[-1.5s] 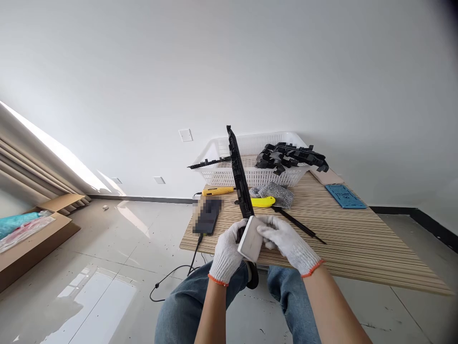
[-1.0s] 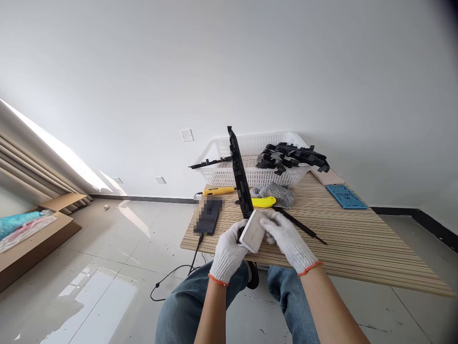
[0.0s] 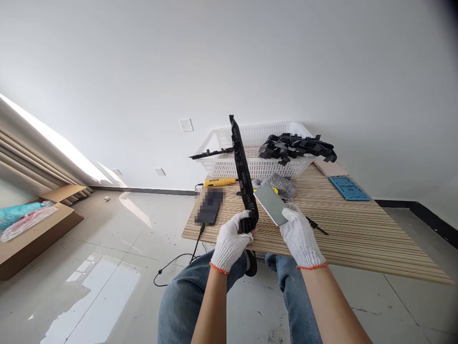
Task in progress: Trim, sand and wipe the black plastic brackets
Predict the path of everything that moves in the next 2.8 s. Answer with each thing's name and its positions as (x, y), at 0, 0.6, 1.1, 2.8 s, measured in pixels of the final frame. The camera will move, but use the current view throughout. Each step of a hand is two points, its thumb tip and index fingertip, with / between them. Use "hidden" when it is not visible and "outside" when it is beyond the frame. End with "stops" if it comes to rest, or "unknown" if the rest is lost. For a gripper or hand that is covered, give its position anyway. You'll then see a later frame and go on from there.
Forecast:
white and grey sanding block: (272, 205) (260, 211) (260, 201) (251, 213)
right hand: (279, 211)/(283, 207) (270, 208)/(265, 201) (270, 193)/(269, 193) (266, 197)/(263, 201)

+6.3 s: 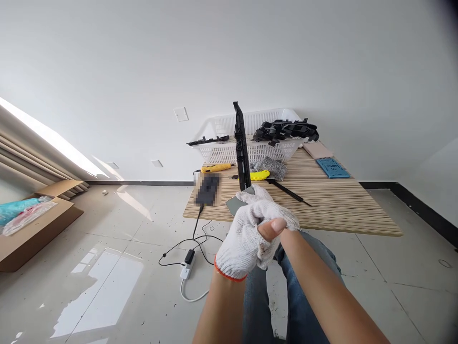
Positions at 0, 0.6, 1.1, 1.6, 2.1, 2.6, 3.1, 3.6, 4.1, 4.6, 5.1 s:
long black plastic bracket: (243, 154) (243, 154) (243, 154) (243, 155) (241, 155) (245, 155) (246, 159) (244, 160) (240, 161) stops
white and grey sanding block: (240, 204) (240, 204) (241, 204) (240, 204) (243, 204) (246, 200) (261, 193) (260, 189) (253, 203) (248, 200) (251, 189)
right hand: (238, 190)/(241, 190) (236, 193)/(244, 195) (236, 194)/(244, 194) (237, 194)/(244, 195) (238, 192)/(244, 195) (244, 189)/(253, 204) (265, 197)/(267, 193) (272, 186)/(274, 191) (270, 208)/(269, 213) (253, 223)/(247, 227) (247, 197)/(252, 210)

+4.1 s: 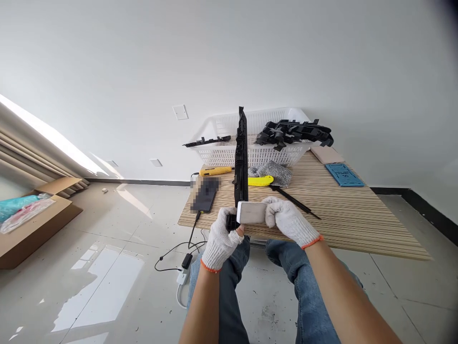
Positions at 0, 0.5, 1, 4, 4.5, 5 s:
white and grey sanding block: (255, 213) (248, 210) (252, 198) (254, 206) (257, 215) (256, 209)
right hand: (274, 221)/(272, 226) (254, 238)/(247, 241) (247, 208)/(254, 222) (243, 213)/(256, 220) (242, 217)/(255, 220) (246, 212)/(256, 214)

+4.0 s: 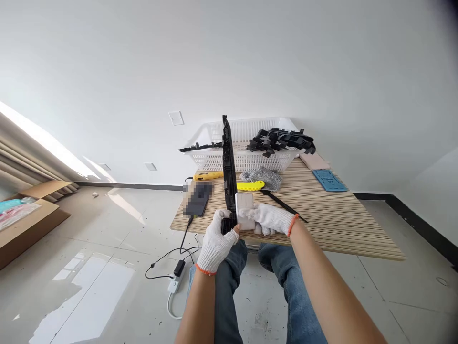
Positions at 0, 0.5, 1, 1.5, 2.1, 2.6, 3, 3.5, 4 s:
white and grey sanding block: (245, 210) (248, 219) (247, 213) (247, 208) (246, 203) (242, 210) (246, 204) (247, 201) (252, 206)
left hand: (238, 225)/(232, 221) (241, 226)/(233, 222) (239, 226)/(233, 223) (239, 225)/(234, 223) (225, 214)/(230, 211) (228, 215)/(224, 205) (221, 213)/(223, 205) (231, 218)/(226, 207) (233, 224)/(225, 207)

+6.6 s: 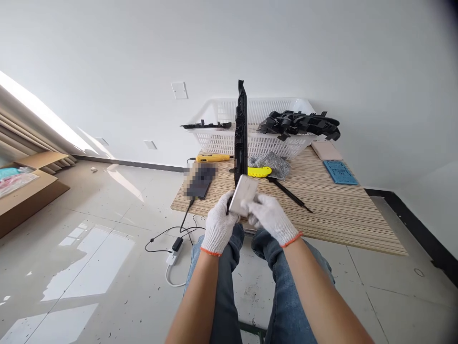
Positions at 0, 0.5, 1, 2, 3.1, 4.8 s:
long black plastic bracket: (240, 143) (240, 146) (239, 145) (239, 146) (238, 146) (247, 135)
white and grey sanding block: (243, 196) (244, 194) (248, 188) (242, 196) (264, 195) (255, 187)
left hand: (235, 214)/(236, 192) (234, 214)/(236, 193) (233, 216)/(235, 193) (235, 216)/(236, 194) (234, 217)/(236, 193) (244, 205)/(246, 189)
right hand: (247, 189)/(255, 194) (246, 188)/(254, 195) (243, 190)/(253, 195) (248, 189)/(255, 196) (263, 187)/(259, 184) (252, 187)/(258, 172)

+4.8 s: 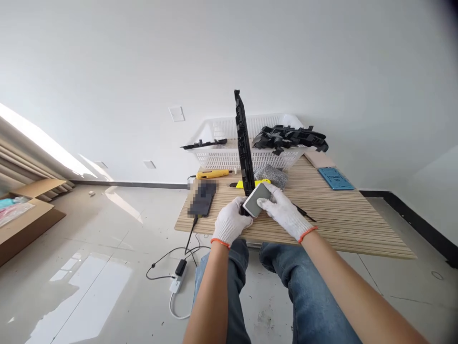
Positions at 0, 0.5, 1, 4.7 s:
white and grey sanding block: (258, 201) (248, 195) (249, 199) hidden
left hand: (249, 220)/(248, 203) (243, 211)/(241, 196) (246, 212)/(241, 196) (349, 273)/(311, 269)
right hand: (255, 202)/(259, 186) (249, 192)/(251, 181) (245, 205)/(257, 178) unknown

